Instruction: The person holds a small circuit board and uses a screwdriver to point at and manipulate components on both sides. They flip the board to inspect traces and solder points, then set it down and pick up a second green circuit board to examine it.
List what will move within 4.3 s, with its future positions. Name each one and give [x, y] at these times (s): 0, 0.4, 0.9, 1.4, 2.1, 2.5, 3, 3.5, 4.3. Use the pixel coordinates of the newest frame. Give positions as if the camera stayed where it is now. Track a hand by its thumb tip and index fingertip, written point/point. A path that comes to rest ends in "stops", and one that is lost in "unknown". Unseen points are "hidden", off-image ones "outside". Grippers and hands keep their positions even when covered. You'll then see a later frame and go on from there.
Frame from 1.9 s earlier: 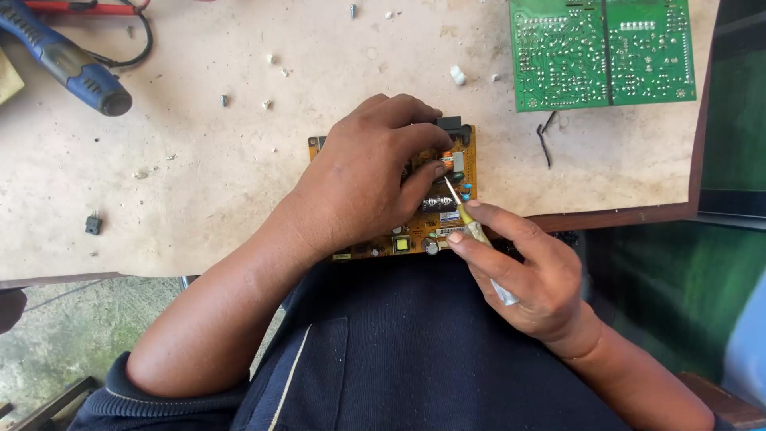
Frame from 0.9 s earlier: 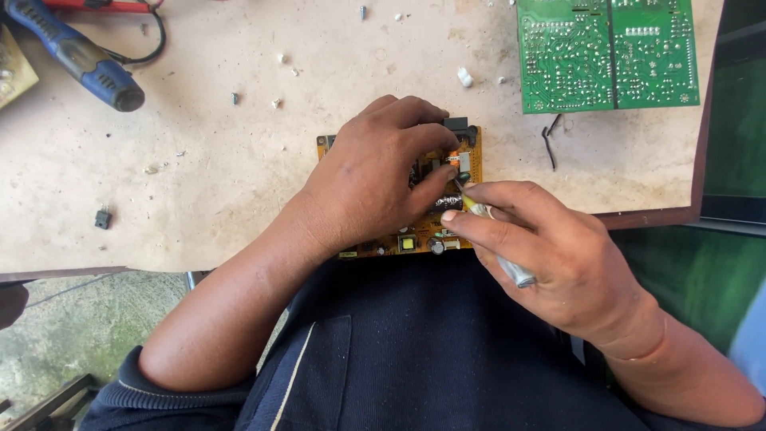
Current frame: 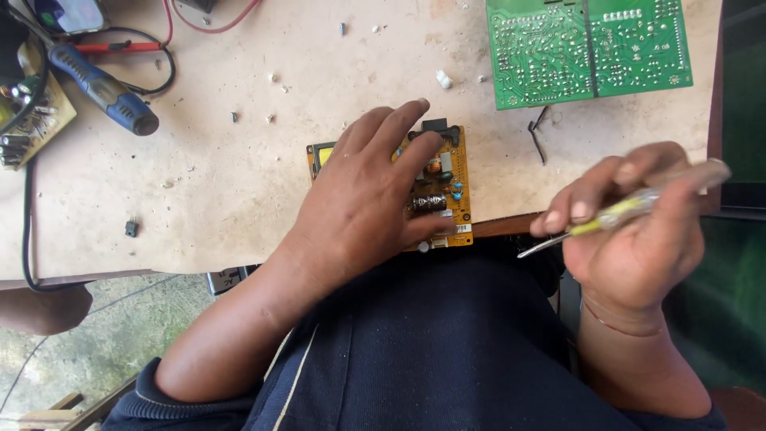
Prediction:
yellow-brown circuit board: [390, 192] [409, 202] [429, 176] [439, 179] [460, 158] [469, 151] [472, 151] [487, 157] [463, 206]
clear-handled tester screwdriver: [620, 213] [537, 199] [558, 256] [567, 251] [586, 218] [595, 204] [597, 207] [641, 178] [593, 185]
small copper coil: [433, 165] [441, 184] hidden hidden hidden hidden hidden [536, 150] [503, 176]
left hand: [448, 231]/[435, 145] [464, 241]/[449, 165] [475, 238]/[463, 198] [473, 223]/[484, 220] [502, 228]/[514, 162] [515, 206]/[520, 149] [516, 212]/[519, 157] [523, 187]/[533, 71] [484, 217]/[450, 181]
right hand: [713, 179]/[621, 176] [485, 197]/[489, 141] [502, 237]/[497, 205] [519, 225]/[510, 207] [539, 193]/[529, 169] [551, 180]/[534, 145] [554, 180]/[539, 150] [587, 165]/[569, 126] [523, 193]/[530, 116]

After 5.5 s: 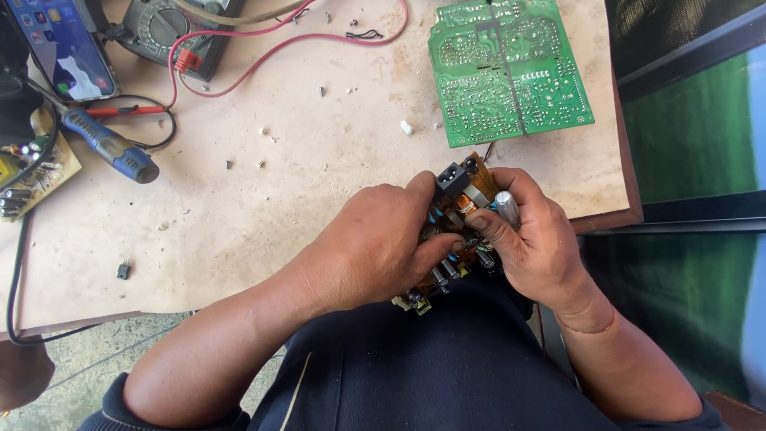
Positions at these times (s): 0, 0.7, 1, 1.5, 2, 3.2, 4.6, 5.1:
yellow-brown circuit board: [437, 237] [434, 239] [433, 240] [427, 237] [426, 239] [430, 258] [436, 192] [433, 224]
clear-handled tester screwdriver: [507, 210] [503, 211] [502, 212] [501, 200] [496, 202] [490, 223] [532, 203] [468, 216]
small copper coil: [464, 204] [464, 206] [464, 208] [456, 205] [454, 209] hidden [419, 210] [404, 239]
left hand: [456, 242]/[425, 205] [456, 246]/[423, 208] [457, 248]/[423, 209] [448, 243]/[418, 215] [444, 244]/[415, 217] [446, 262]/[422, 231] [434, 237]/[415, 184] [386, 230]/[400, 185]
right hand: [476, 213]/[482, 181] [472, 217]/[481, 187] [471, 217]/[481, 193] [473, 207]/[467, 187] [456, 214]/[460, 191] [450, 232]/[453, 225] [473, 208]/[495, 141] [406, 249]/[440, 167]

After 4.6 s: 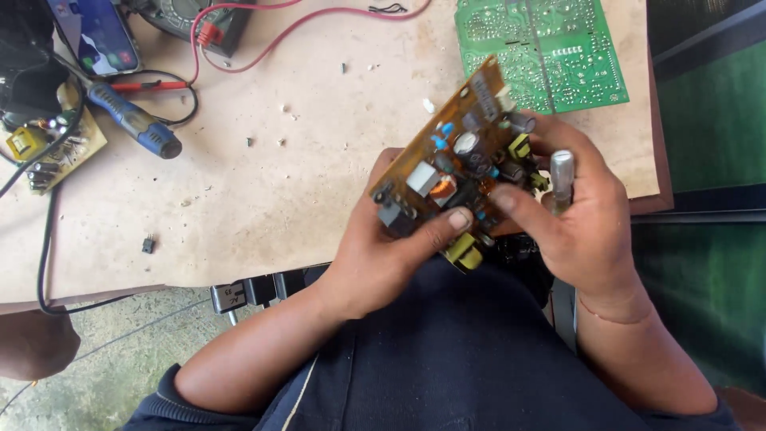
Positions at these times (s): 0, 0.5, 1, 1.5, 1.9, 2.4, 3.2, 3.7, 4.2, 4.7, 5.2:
yellow-brown circuit board: [461, 170] [455, 204] [444, 217] [446, 213] [445, 212] [446, 215] [444, 215] [441, 207] [438, 207] stops
clear-handled tester screwdriver: [561, 183] [492, 196] [451, 230] [439, 232] [437, 232] [436, 234] [433, 228] [470, 231] [454, 238] [446, 238] [487, 234]
small copper coil: [443, 188] [425, 219] [413, 232] hidden hidden hidden hidden [408, 214] [406, 217] [401, 229] [404, 234]
left hand: [459, 215]/[439, 161] [407, 209]/[422, 165] [412, 237]/[403, 175] [411, 222]/[413, 188] [414, 218]/[412, 189] [416, 217]/[410, 186] [408, 209]/[408, 189] [393, 212]/[400, 166] [392, 209]/[398, 164] [388, 214]/[399, 170] [407, 244]/[410, 213]
right hand: [498, 188]/[524, 118] [428, 229]/[465, 146] [417, 235]/[426, 186] [418, 230]/[422, 181] [418, 230]/[423, 181] [418, 231]/[424, 183] [420, 225]/[420, 180] [436, 211]/[425, 184] [429, 223]/[409, 211] [416, 230]/[407, 215] [452, 217]/[444, 201]

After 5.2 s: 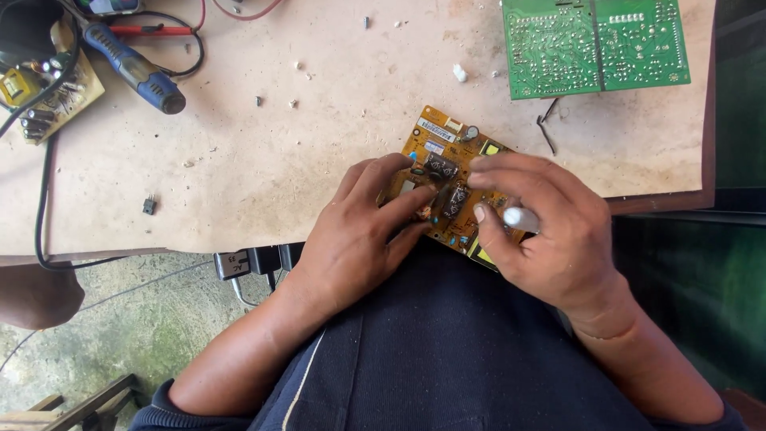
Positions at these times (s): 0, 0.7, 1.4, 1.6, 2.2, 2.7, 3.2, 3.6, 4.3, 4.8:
yellow-brown circuit board: [464, 192] [462, 192] [461, 193] [462, 190] [465, 188] [462, 179] [447, 140] [446, 153] [426, 183] [419, 195]
clear-handled tester screwdriver: [521, 219] [492, 208] [501, 219] [450, 237] [435, 207] [416, 218] [411, 153] [422, 135] [419, 161] [423, 193]
small copper coil: [425, 212] [415, 214] [413, 213] [405, 212] [415, 214] hidden hidden hidden hidden [408, 181]
left hand: [427, 223]/[433, 190] [410, 215]/[412, 197] [418, 223]/[424, 188] [394, 244]/[416, 151] [425, 229]/[416, 159] [430, 229]/[417, 158] [390, 172]/[417, 91] [382, 131]/[430, 74] [380, 174]/[409, 64] [383, 212]/[432, 108]
right hand: [482, 198]/[476, 179] [485, 201]/[462, 165] [464, 197]/[463, 164] [420, 236]/[420, 201] [425, 219]/[425, 196] [424, 220]/[436, 206] [421, 169]/[430, 135] [429, 145]/[452, 110] [415, 174]/[432, 146] [398, 202]/[418, 178]

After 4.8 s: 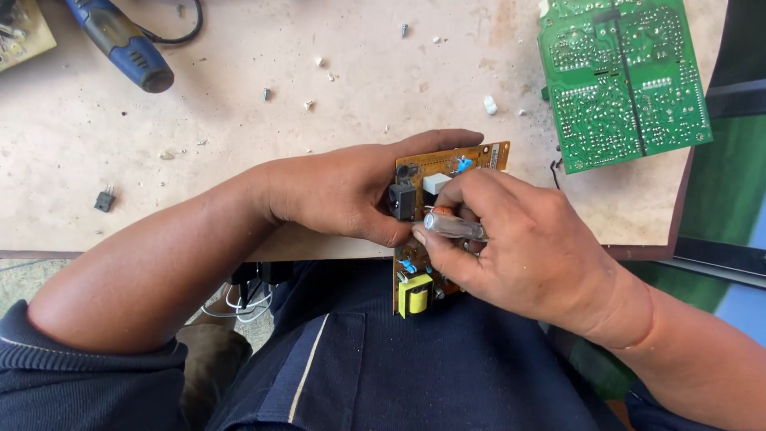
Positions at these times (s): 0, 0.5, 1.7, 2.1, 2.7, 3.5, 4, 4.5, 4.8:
yellow-brown circuit board: [449, 227] [447, 232] [451, 210] [448, 215] [457, 206] [463, 201] [481, 206] [456, 200] [459, 204]
clear-handled tester screwdriver: [456, 227] [457, 223] [529, 176] [535, 222] [575, 239] [525, 279] [579, 289] [541, 289] [543, 289]
small copper coil: [440, 212] hidden [477, 160] [435, 175] hidden hidden hidden hidden hidden
left hand: [414, 245]/[478, 140] [424, 271]/[490, 154] [437, 163]/[462, 128] [440, 185]/[441, 153] unknown
right hand: [426, 232]/[451, 211] [442, 225]/[458, 216] [472, 172]/[487, 145] [457, 211]/[489, 171] [498, 219]/[523, 190] [480, 290]/[491, 251] [522, 295]/[539, 242] [485, 294]/[505, 256] [490, 293]/[508, 254]

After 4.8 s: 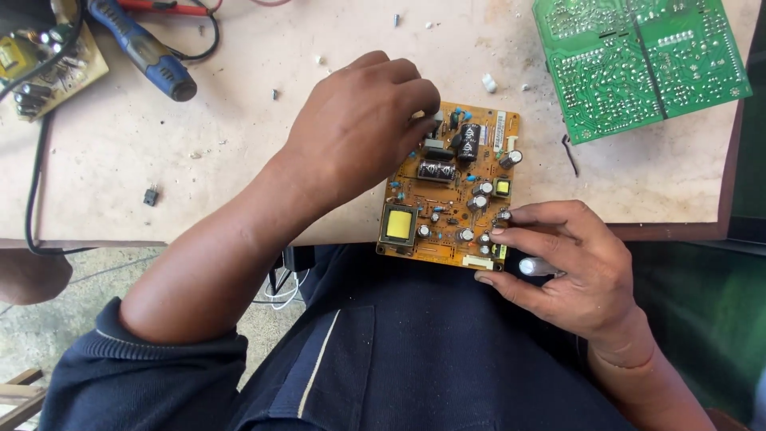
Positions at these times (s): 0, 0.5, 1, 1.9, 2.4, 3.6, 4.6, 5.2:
yellow-brown circuit board: [449, 184] [451, 181] [457, 170] [463, 136] [447, 139] [448, 126] [478, 172] [470, 143]
clear-handled tester screwdriver: [539, 267] [539, 264] [539, 265] [622, 242] [475, 225] [564, 217] [565, 267] [575, 229]
left hand: [430, 124]/[418, 114] [428, 114]/[415, 112] [398, 128]/[422, 102] [399, 146]/[397, 88] [404, 205]/[382, 144] [398, 187]/[388, 140] [420, 192]/[428, 146] [428, 222]/[424, 136]
right hand: [484, 273]/[500, 232] [487, 266]/[504, 230] [492, 257]/[500, 226] [544, 218]/[578, 178] [423, 182]/[438, 150] [484, 203]/[583, 107] [473, 251]/[616, 117] [497, 229]/[591, 105]

